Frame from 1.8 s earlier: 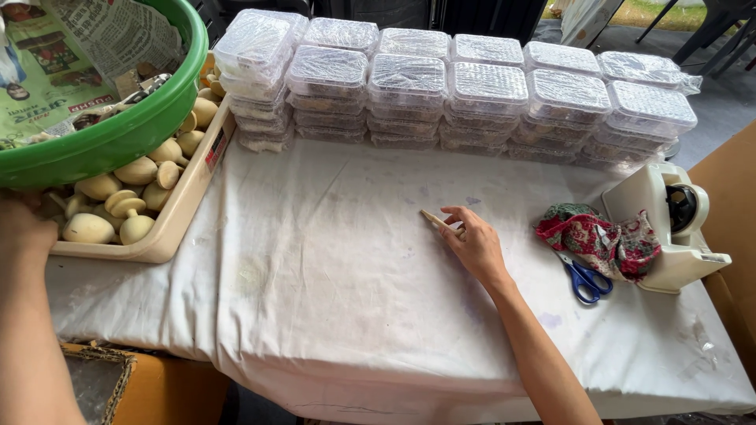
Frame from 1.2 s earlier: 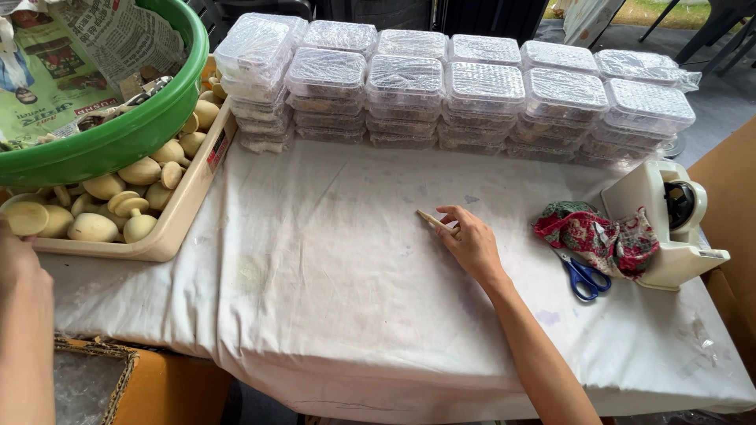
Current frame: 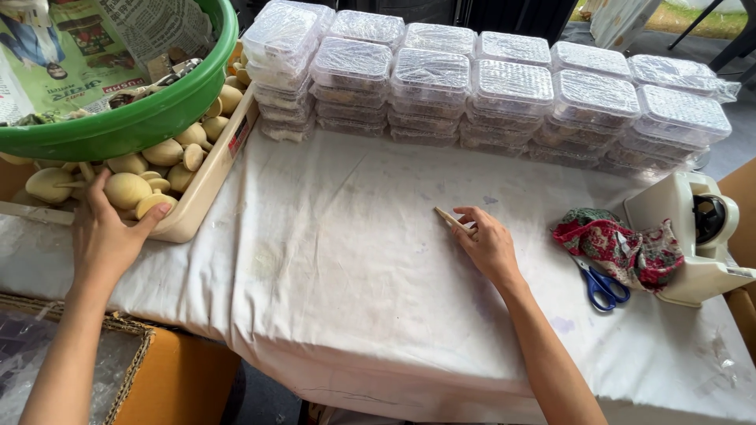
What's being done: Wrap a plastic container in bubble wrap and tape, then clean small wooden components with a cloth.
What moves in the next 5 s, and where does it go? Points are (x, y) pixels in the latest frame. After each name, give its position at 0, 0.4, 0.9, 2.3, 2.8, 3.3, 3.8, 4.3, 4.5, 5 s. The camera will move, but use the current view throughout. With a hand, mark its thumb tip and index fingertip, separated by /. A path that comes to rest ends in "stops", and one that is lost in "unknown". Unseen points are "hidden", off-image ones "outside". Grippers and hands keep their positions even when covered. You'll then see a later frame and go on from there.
goblet-shaped wooden piece: (132, 194) (207, 189) (404, 245) (472, 229) (481, 211) (460, 224) (459, 226) (464, 225) (468, 224) (475, 216)
wooden spindle with knob end: (454, 221) (453, 220) (468, 214) (441, 192) (450, 206) (468, 188) (475, 191) (482, 195) (489, 194) (515, 188)
left hand: (166, 210)/(109, 178) (231, 210)/(197, 192) (400, 241)/(417, 261) (441, 187)/(445, 183) (451, 210)/(453, 199) (470, 193)/(466, 183) (471, 197)/(475, 184) (474, 236)/(471, 189) (476, 250)/(472, 209) (491, 238)/(475, 198)
right hand: (455, 230)/(457, 209) (456, 230)/(457, 210) (471, 221)/(473, 203) (464, 217)/(481, 194) (469, 225)/(489, 186) (449, 239)/(469, 198) (474, 216)/(469, 198) (477, 216)/(473, 193) (480, 214)/(476, 197) (505, 202)/(499, 186)

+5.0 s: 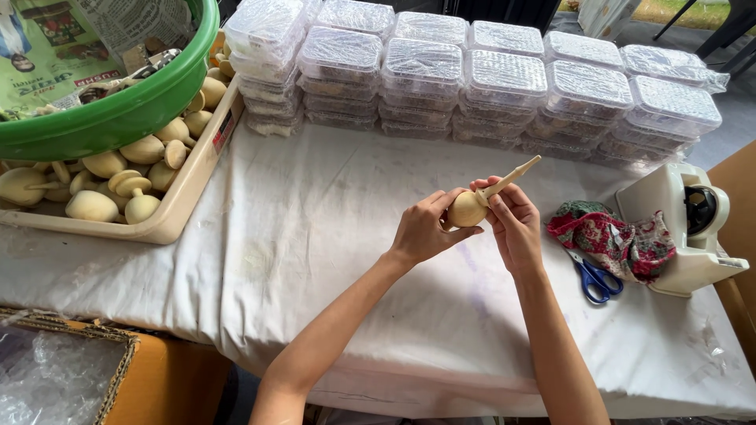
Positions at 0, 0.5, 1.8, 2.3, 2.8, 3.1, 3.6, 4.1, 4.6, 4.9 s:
green plastic basin lined with newspaper: (91, 67) (91, 67) (91, 67) (91, 67) (91, 67) (91, 67) (91, 67) (91, 67) (91, 67) (16, 65)
goblet-shaped wooden piece: (465, 210) (469, 227) (420, 194) (413, 202) (344, 178) (394, 184) (336, 186) (122, 193) (101, 200) (101, 200)
wooden spindle with knob end: (506, 181) (510, 189) (452, 211) (437, 222) (413, 237) (465, 200) (470, 209) stops
left hand: (481, 232)/(465, 191) (478, 230)/(480, 228) (389, 162)/(402, 164) (410, 169)/(412, 188) (345, 153)/(354, 161) (393, 162)/(400, 165) (345, 208)/(333, 198) (126, 206)/(120, 170) (125, 159)/(78, 90) (84, 145)/(67, 133)
right hand: (495, 195)/(489, 179) (502, 198)/(496, 187) (442, 216)/(457, 209) (432, 226)/(445, 235) (414, 243)/(429, 243) (464, 213)/(470, 203) (465, 224)/(478, 204) stops

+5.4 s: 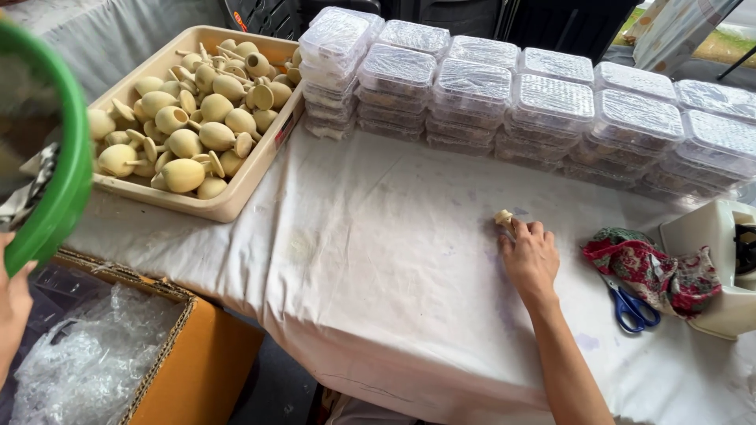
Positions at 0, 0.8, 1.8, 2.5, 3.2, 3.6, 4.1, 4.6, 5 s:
green plastic basin lined with newspaper: (18, 148) (54, 320) stops
wooden spindle with knob end: (506, 223) (507, 222) (503, 225) (511, 219) (501, 218) (498, 213) (492, 214) (492, 214) (503, 216)
wooden spindle with knob end: hidden hidden (120, 146) (293, 122) (495, 230) (495, 200) (491, 186) (492, 184) (510, 197)
left hand: (31, 264)/(24, 257) (83, 316)/(43, 323) (132, 165)/(119, 163) (257, 115)/(266, 114) (329, 82)/(339, 78) (244, 77)/(234, 80) (236, 84)/(231, 83) (227, 80)/(220, 77) (252, 23)/(248, 19)
right hand: (503, 238)/(515, 221) (503, 238)/(516, 221) (499, 240)/(511, 223) (509, 228)/(510, 222) (491, 226)/(484, 221) (488, 225)/(483, 221) (482, 226)/(477, 222) (481, 226)/(476, 222) (498, 224)/(484, 223)

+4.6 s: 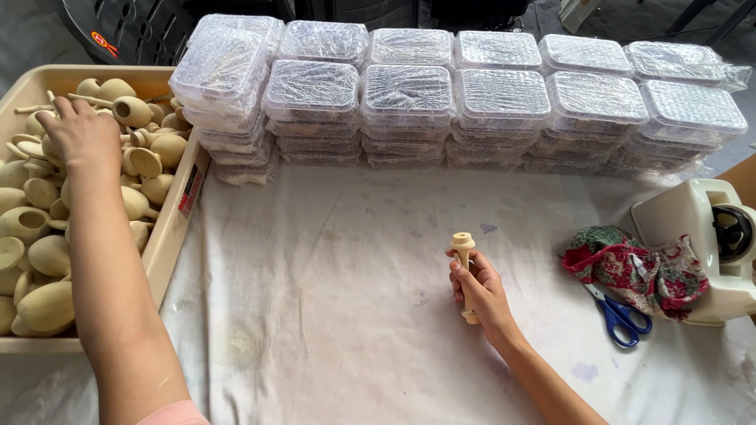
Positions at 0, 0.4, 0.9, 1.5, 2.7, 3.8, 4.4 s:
wooden spindle with knob end: (463, 251) (486, 269) (530, 283) (525, 292) (507, 297) (520, 317) (520, 317)
wooden spindle with knob end: (469, 305) (502, 348) outside stops
wooden spindle with knob end: hidden (89, 46) (477, 262) (482, 277) (477, 286) (461, 290) (461, 290)
red floral cloth: (633, 269) (633, 269) (633, 269) (633, 269) (633, 269) (633, 269) (572, 233)
left hand: (104, 128)/(94, 125) (90, 74)/(83, 66) (459, 246)/(456, 242) (469, 269)/(467, 259) (473, 277)/(460, 253) (542, 359)/(540, 320) (525, 315)/(518, 281)
right hand: (453, 263)/(446, 256) (472, 257)/(456, 255) (512, 239)/(493, 229) (498, 242)/(483, 229) (485, 259)/(487, 243) (554, 240)/(566, 224) (597, 245)/(595, 224)

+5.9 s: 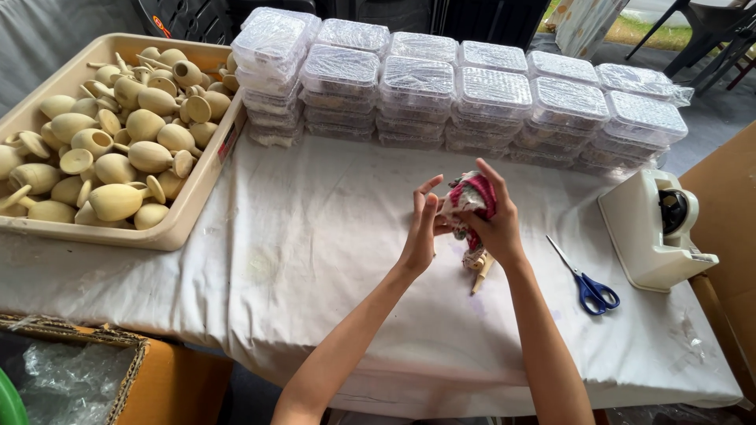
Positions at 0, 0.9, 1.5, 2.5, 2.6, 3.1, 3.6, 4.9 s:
wooden spindle with knob end: (442, 213) (439, 186) (491, 227) (452, 204) (468, 218) (498, 219) (494, 213) (462, 202)
red floral cloth: (470, 207) (497, 211) (505, 213) (479, 219) (491, 213) (504, 202) (499, 200) (475, 209)
left hand: (433, 201)/(438, 178) (438, 195)/(420, 180) (487, 243)/(487, 214) (455, 206)/(445, 182) (460, 212)/(455, 196) (482, 251)/(494, 239) (481, 249)/(494, 240) (456, 212)/(461, 190)
right hand: (458, 214)/(475, 165) (530, 190)/(501, 176) (517, 191)/(513, 176) (477, 205)/(481, 182) (488, 199)/(492, 180) (524, 192)/(505, 183) (524, 196)/(497, 189) (473, 207)/(470, 193)

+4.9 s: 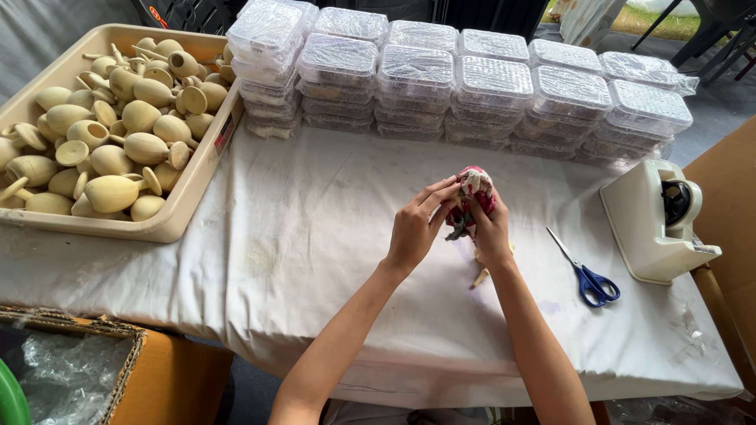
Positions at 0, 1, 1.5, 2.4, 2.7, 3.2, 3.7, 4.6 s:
wooden spindle with knob end: (458, 192) (453, 195) (490, 218) (465, 209) (453, 211) (473, 212) (475, 201) (477, 213)
red floral cloth: (471, 199) (485, 196) (512, 194) (482, 199) (474, 201) (488, 191) (492, 188) (497, 188)
left hand: (452, 203)/(457, 180) (450, 197)/(438, 172) (479, 239)/(491, 232) (465, 212)/(456, 178) (451, 198)/(444, 180) (467, 226)/(466, 220) (473, 228)/(473, 217) (467, 224)/(465, 211)
right hand: (469, 197)/(467, 183) (480, 190)/(490, 174) (521, 186)/(523, 180) (479, 196)/(479, 182) (468, 202)/(476, 177) (482, 192)/(489, 170) (505, 186)/(499, 173) (491, 187)/(502, 175)

